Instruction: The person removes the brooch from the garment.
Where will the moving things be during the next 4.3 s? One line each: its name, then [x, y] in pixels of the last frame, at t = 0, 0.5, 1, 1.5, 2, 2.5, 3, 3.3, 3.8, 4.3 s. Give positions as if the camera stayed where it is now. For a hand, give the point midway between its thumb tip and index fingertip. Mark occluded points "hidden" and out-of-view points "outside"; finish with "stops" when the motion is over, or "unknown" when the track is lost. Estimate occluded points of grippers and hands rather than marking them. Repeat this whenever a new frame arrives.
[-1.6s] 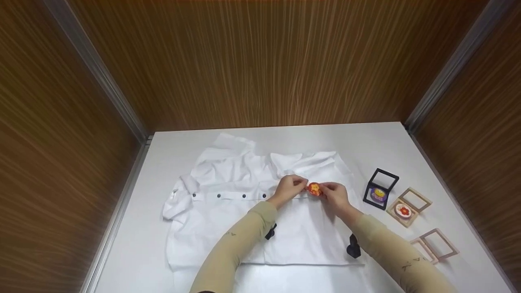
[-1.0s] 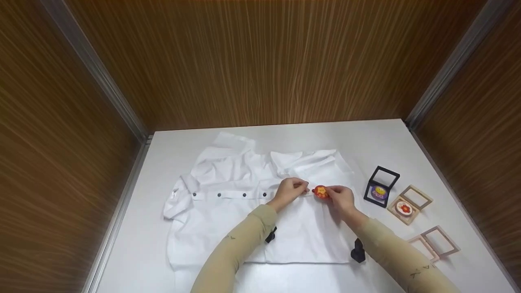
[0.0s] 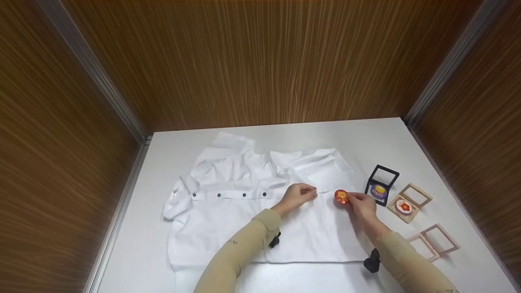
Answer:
round red and yellow brooch: [341, 197] [353, 201] [361, 209] [371, 216] [378, 222] [385, 230] [396, 235] [405, 238] [416, 242] [419, 246]
left hand: [320, 189] [326, 192] [331, 196] [334, 199] [337, 202] [339, 205] stops
right hand: [351, 194] [364, 198] [373, 206] [381, 214] [390, 221] [399, 230] [410, 237] [416, 240] [428, 243] [433, 248]

